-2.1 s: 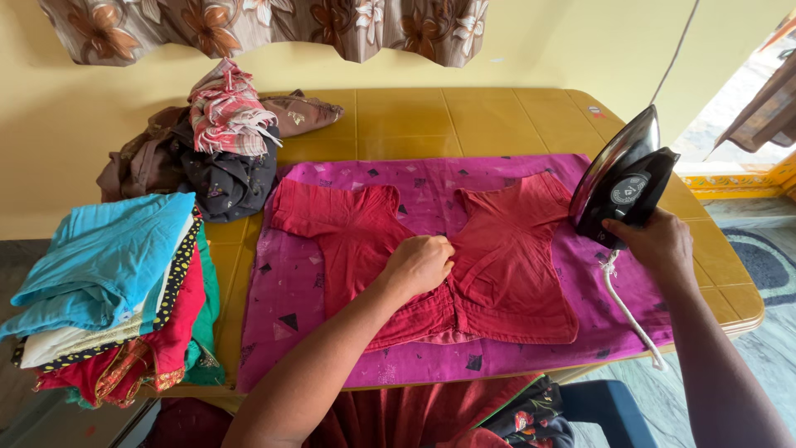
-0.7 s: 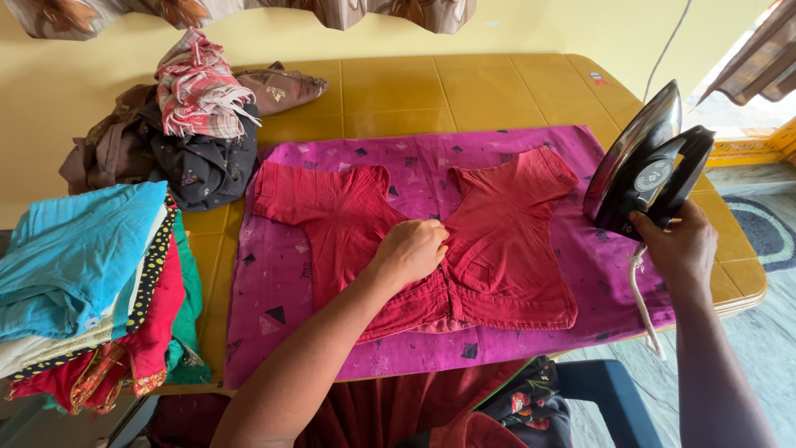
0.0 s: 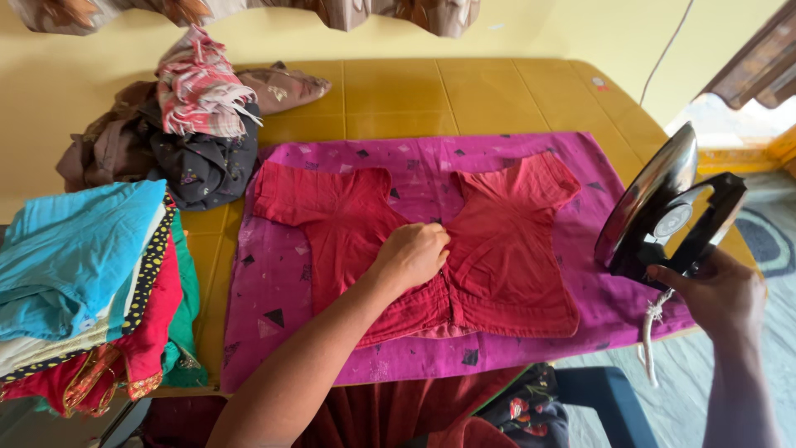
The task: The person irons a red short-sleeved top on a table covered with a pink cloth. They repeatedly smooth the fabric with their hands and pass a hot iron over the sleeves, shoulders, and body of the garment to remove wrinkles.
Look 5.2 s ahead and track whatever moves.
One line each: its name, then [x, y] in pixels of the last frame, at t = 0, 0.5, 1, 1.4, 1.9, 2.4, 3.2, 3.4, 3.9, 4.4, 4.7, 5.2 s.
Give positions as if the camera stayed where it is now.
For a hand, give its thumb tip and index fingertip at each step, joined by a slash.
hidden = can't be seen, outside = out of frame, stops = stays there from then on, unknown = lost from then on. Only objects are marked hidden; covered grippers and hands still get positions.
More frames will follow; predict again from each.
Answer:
black and silver clothes iron: [664, 212] [659, 210] [659, 205] [646, 203] [707, 133] [662, 186] [652, 161] [649, 161] [653, 177] [665, 177] stops
red short-sleeved top: [429, 253] [429, 253] [429, 253] [429, 253] [429, 253] [429, 253] [429, 253] [429, 253] [429, 253] [430, 267] [430, 272] [436, 259]
left hand: [448, 251]/[439, 247] [447, 252]/[441, 247] [448, 253]/[440, 247] [447, 253]/[440, 248] [446, 255]/[441, 246] [451, 248]/[450, 237] [454, 247]/[453, 237] [457, 250]/[455, 237] [525, 233]/[522, 225] [584, 190]/[575, 181] [580, 190]/[575, 182] [497, 186]/[480, 134]
right hand: [656, 275]/[679, 261] [650, 268]/[678, 260] [652, 265]/[680, 258] [665, 215]/[685, 235] [681, 183]/[696, 165] [642, 225]/[652, 212] [637, 211]/[653, 198] [637, 210]/[656, 199] [632, 217]/[649, 213] [653, 211]/[681, 190] [660, 210]/[679, 194] [656, 212]/[679, 198]

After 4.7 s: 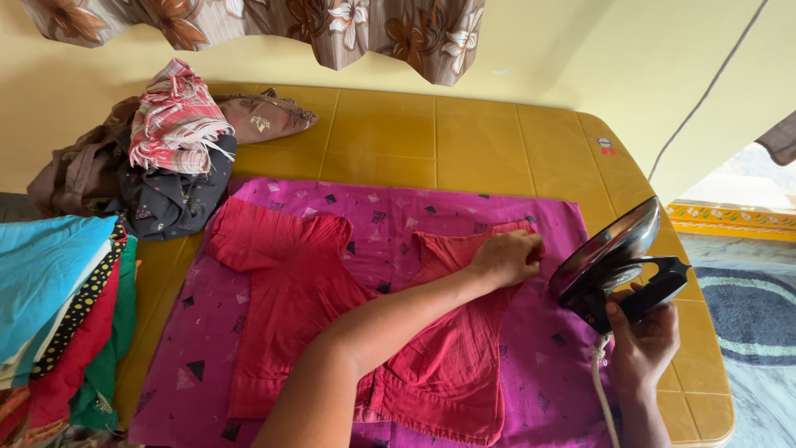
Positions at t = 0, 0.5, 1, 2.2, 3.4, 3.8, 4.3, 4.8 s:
black and silver clothes iron: [618, 268] [624, 262] [613, 261] [566, 293] [562, 282] stops
red short-sleeved top: [373, 321] [376, 313] [374, 318] [370, 305] [344, 292] [335, 299] [337, 302] [338, 276]
left hand: [539, 263]/[537, 253] [445, 251]/[434, 196] [407, 292]/[397, 239] [372, 271]/[365, 226] [252, 203]/[267, 193] [255, 226]/[253, 192] [259, 219]/[246, 193] [240, 189]/[231, 170]
right hand: [612, 305]/[634, 292] [613, 303]/[637, 294] [619, 301]/[634, 293] [575, 273]/[607, 230] [362, 219]/[366, 208] [363, 226]/[363, 217] [355, 230]/[362, 218] [389, 203]/[391, 195]

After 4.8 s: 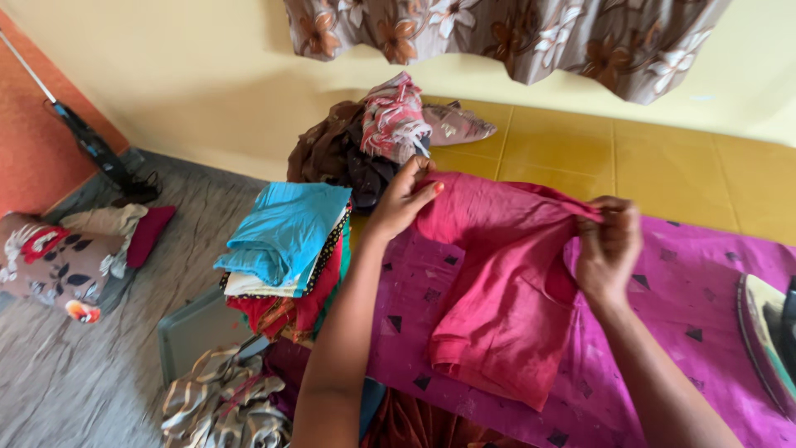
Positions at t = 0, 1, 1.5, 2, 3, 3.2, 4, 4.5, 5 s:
black and silver clothes iron: [771, 339] [771, 339] [771, 339] [771, 339] [771, 339] [771, 339] [771, 339] [771, 331] [617, 331]
red short-sleeved top: [510, 276] [581, 300] [618, 282] [598, 263] [579, 262] [566, 269] [541, 250] stops
left hand: [445, 185]/[438, 168] [591, 436]/[594, 426] [490, 238]/[464, 235] [480, 245]/[488, 233] [496, 217]/[475, 214] [496, 205]/[486, 208] [534, 226]/[529, 201] [563, 313]/[569, 282] [595, 446]/[599, 404]
right hand: [587, 214]/[596, 207] [674, 309]/[651, 305] [594, 267]/[600, 256] [592, 272]/[604, 265] unknown

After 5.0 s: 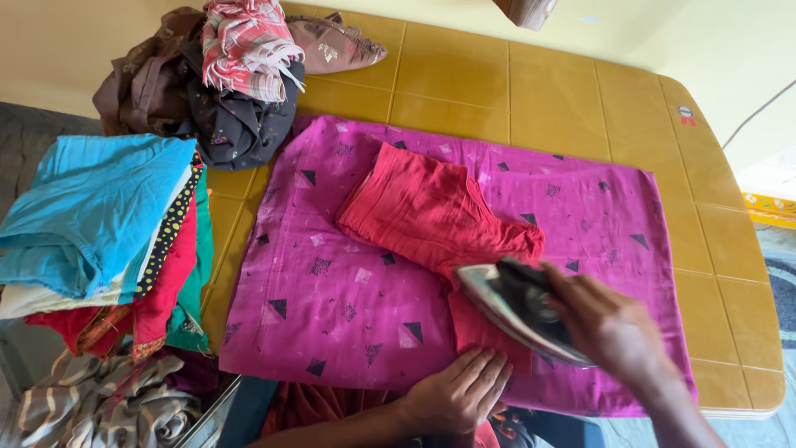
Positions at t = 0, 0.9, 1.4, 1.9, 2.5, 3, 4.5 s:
black and silver clothes iron: [522, 309] [505, 291] [462, 239] [478, 275] [466, 313] [497, 294] [475, 227]
left hand: [500, 405]/[503, 365] [496, 414]/[510, 377] [502, 413]/[513, 380] [443, 230]/[447, 205] [420, 218]/[422, 178] [401, 204]/[394, 158] [386, 200]/[384, 160]
right hand: [556, 301]/[550, 263] [549, 289]/[543, 248] [490, 230]/[486, 195] [506, 263]/[509, 221] [508, 319]/[499, 279] [544, 291]/[548, 246] [487, 217]/[477, 184]

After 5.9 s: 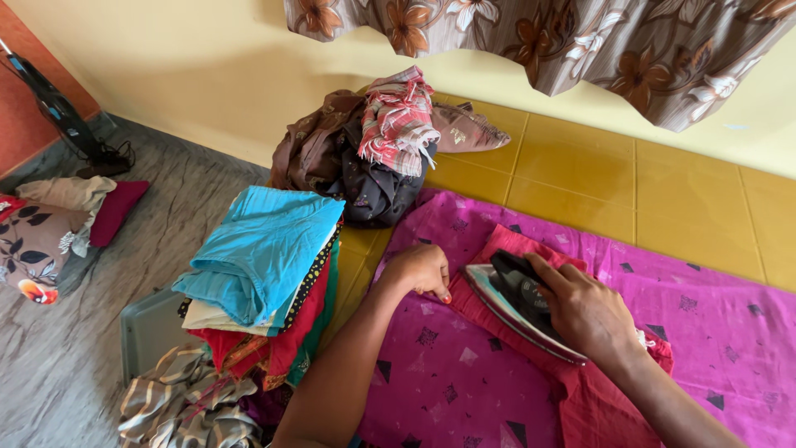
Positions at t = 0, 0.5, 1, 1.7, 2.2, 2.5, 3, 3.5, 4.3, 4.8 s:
black and silver clothes iron: [522, 301] [532, 271] [522, 309] [525, 297] [529, 267] [560, 258] [598, 294] [576, 348] [521, 332] [524, 318]
left hand: [445, 301]/[440, 289] [444, 301]/[441, 290] [465, 268]/[443, 287] [464, 293]/[436, 291] [462, 299]/[433, 293] [463, 298]/[434, 293] [463, 298]/[435, 291] [452, 305]/[437, 292] [442, 302]/[438, 292] [442, 301]/[438, 291]
right hand: [539, 288]/[530, 254] [553, 258]/[552, 222] [542, 302]/[527, 264] [549, 284]/[547, 245] [551, 254]/[554, 220] [572, 240]/[571, 208] [613, 285]/[600, 252] [597, 333]/[584, 292] [544, 324]/[530, 287] [544, 305]/[533, 268]

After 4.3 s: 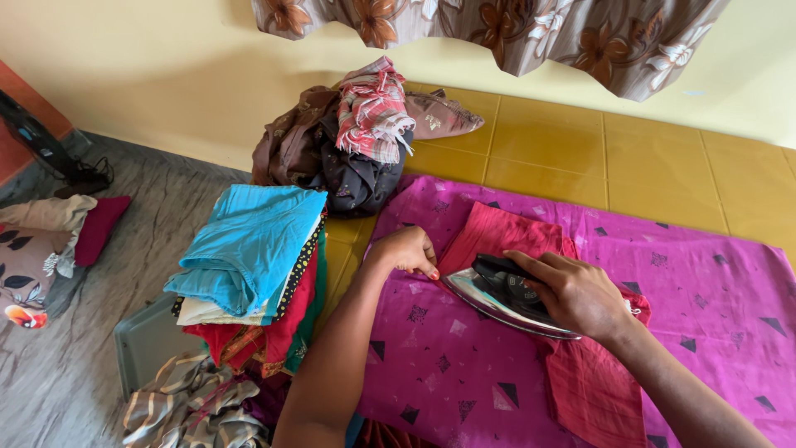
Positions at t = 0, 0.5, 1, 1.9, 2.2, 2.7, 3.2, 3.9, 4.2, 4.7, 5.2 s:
black and silver clothes iron: [507, 292] [509, 281] [512, 254] [547, 277] [547, 287] [579, 340] [584, 382] [600, 387] [649, 368] [615, 336] [653, 336]
left hand: [434, 278]/[430, 270] [434, 278]/[429, 269] [433, 280]/[428, 271] [444, 256]/[442, 239] [491, 261]/[492, 227] [489, 265]/[490, 230] [489, 265]/[489, 231] [557, 403]/[540, 400] [567, 431]/[575, 400] [555, 429]/[563, 411] [557, 430]/[566, 408]
right hand: [527, 283]/[512, 250] [527, 266]/[514, 233] [531, 241]/[529, 208] [563, 263]/[551, 230] [566, 277]/[560, 239] [604, 335]/[607, 294] [613, 388]/[605, 350] [626, 384]/[632, 348] [679, 362]/[695, 323] [638, 325]/[651, 296] [674, 319]/[695, 292]

